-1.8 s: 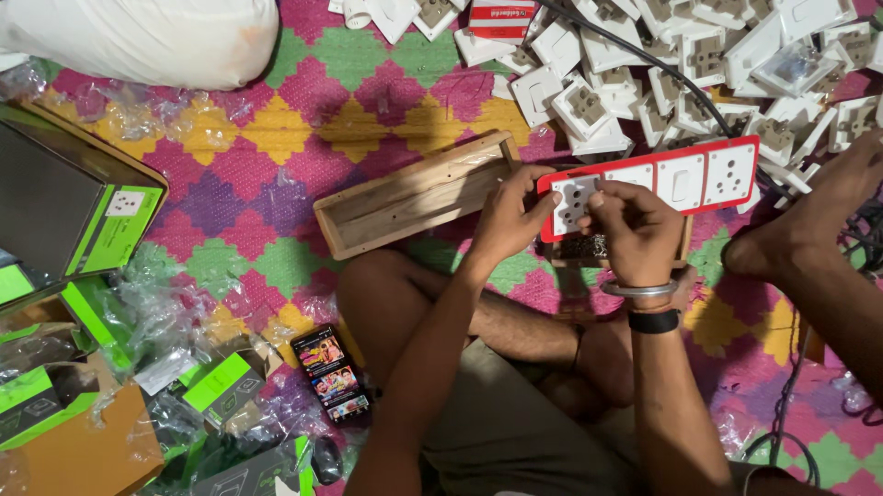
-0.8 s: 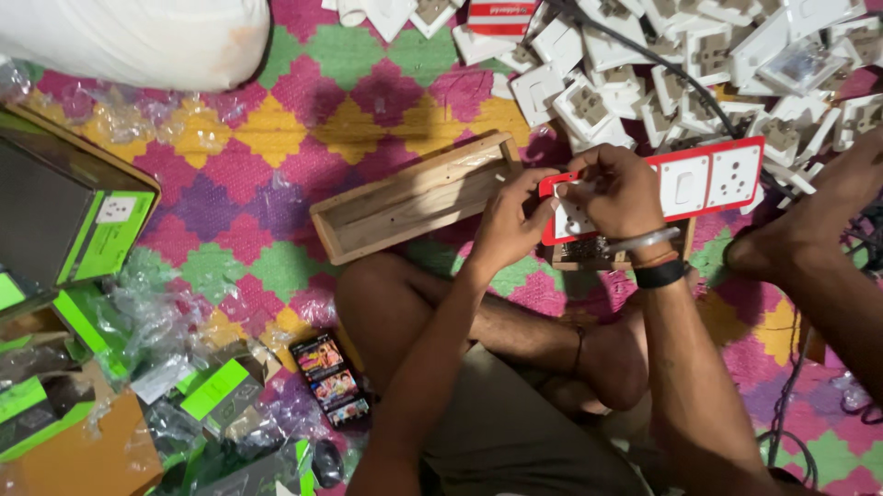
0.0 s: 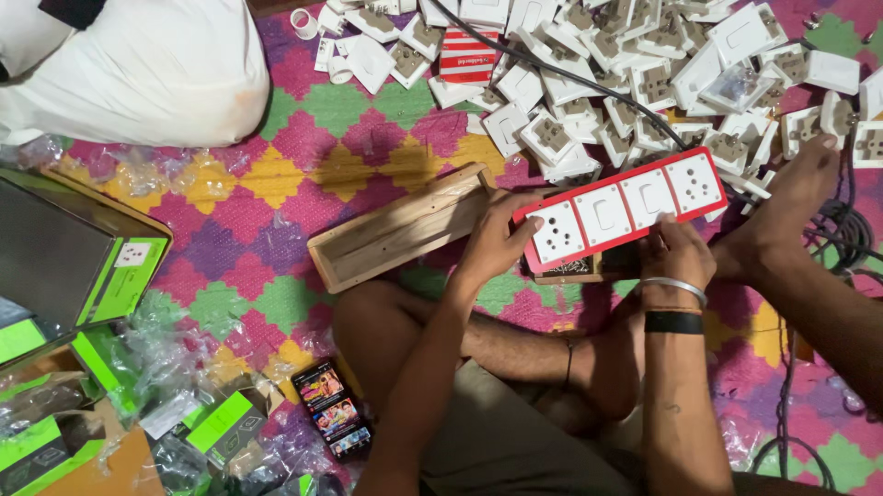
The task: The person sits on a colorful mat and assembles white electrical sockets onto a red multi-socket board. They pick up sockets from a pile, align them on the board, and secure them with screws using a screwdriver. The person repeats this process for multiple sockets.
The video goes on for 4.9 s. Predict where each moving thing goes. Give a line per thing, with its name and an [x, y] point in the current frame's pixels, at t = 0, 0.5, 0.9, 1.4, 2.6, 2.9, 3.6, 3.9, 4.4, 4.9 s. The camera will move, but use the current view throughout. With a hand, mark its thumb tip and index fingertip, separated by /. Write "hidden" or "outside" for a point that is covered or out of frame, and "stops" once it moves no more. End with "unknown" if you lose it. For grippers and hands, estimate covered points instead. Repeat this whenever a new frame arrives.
red multi-socket board with white sockets and switches: [622, 209] [681, 184] [623, 178] [607, 163] [608, 165] [605, 162] [597, 166] [598, 155] [600, 157] [592, 154]
left hand: [541, 219]/[539, 195] [562, 271]/[593, 209] [598, 261]/[595, 245] [575, 251]/[577, 248] [574, 256]/[574, 253] [572, 254]/[571, 255] [565, 251]/[570, 243] [566, 244]/[566, 245] [566, 238]/[566, 235] [556, 233]/[561, 232]
right hand: [667, 221]/[670, 222] [748, 168]/[756, 167] [670, 97]/[678, 97] [659, 225]/[665, 223] [614, 257]/[612, 245] [608, 229]/[611, 228] [590, 218]/[587, 223] [591, 208]/[586, 208] [584, 210]/[587, 199] [586, 234]/[585, 226]

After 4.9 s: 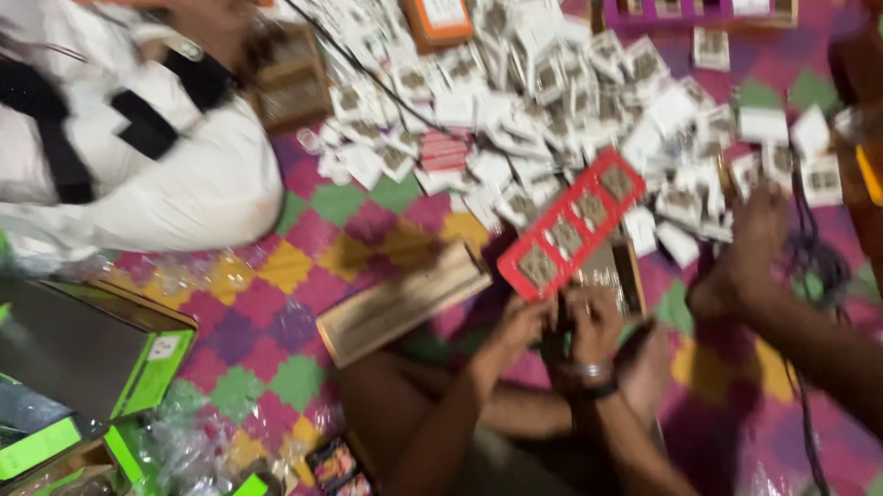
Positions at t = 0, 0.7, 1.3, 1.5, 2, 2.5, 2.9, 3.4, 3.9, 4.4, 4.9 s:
red multi-socket board with white sockets and switches: [573, 225] [589, 235] [600, 233] stops
left hand: [552, 298]/[557, 297] [563, 306]/[575, 303] [559, 310]/[561, 303] [562, 313]/[562, 305] [567, 314]/[565, 302] [572, 319]/[566, 306] [581, 326]/[567, 314] [580, 323]/[567, 311] [573, 321]/[564, 307] [582, 323]/[570, 312] [583, 325]/[581, 310]
right hand: [576, 296]/[574, 289] [600, 289]/[596, 283] [622, 281]/[623, 279] [614, 317]/[624, 306] [613, 311]/[610, 303] [584, 309]/[580, 311] [589, 311]/[586, 313] [589, 311]/[585, 315] [582, 305]/[581, 305] [610, 303]/[592, 309] [626, 317]/[603, 309]

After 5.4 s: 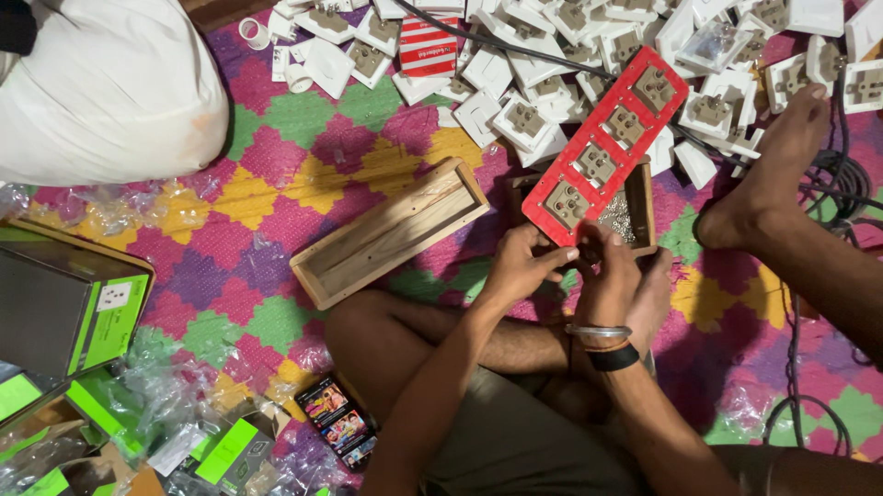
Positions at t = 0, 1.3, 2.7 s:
red multi-socket board with white sockets and switches: [607, 147] [683, 196] [391, 218]
left hand: [572, 252]/[568, 237] [567, 264]/[578, 233] [383, 267]/[352, 213]
right hand: [620, 241]/[591, 234] [672, 180]/[641, 162] [534, 183]/[528, 164]

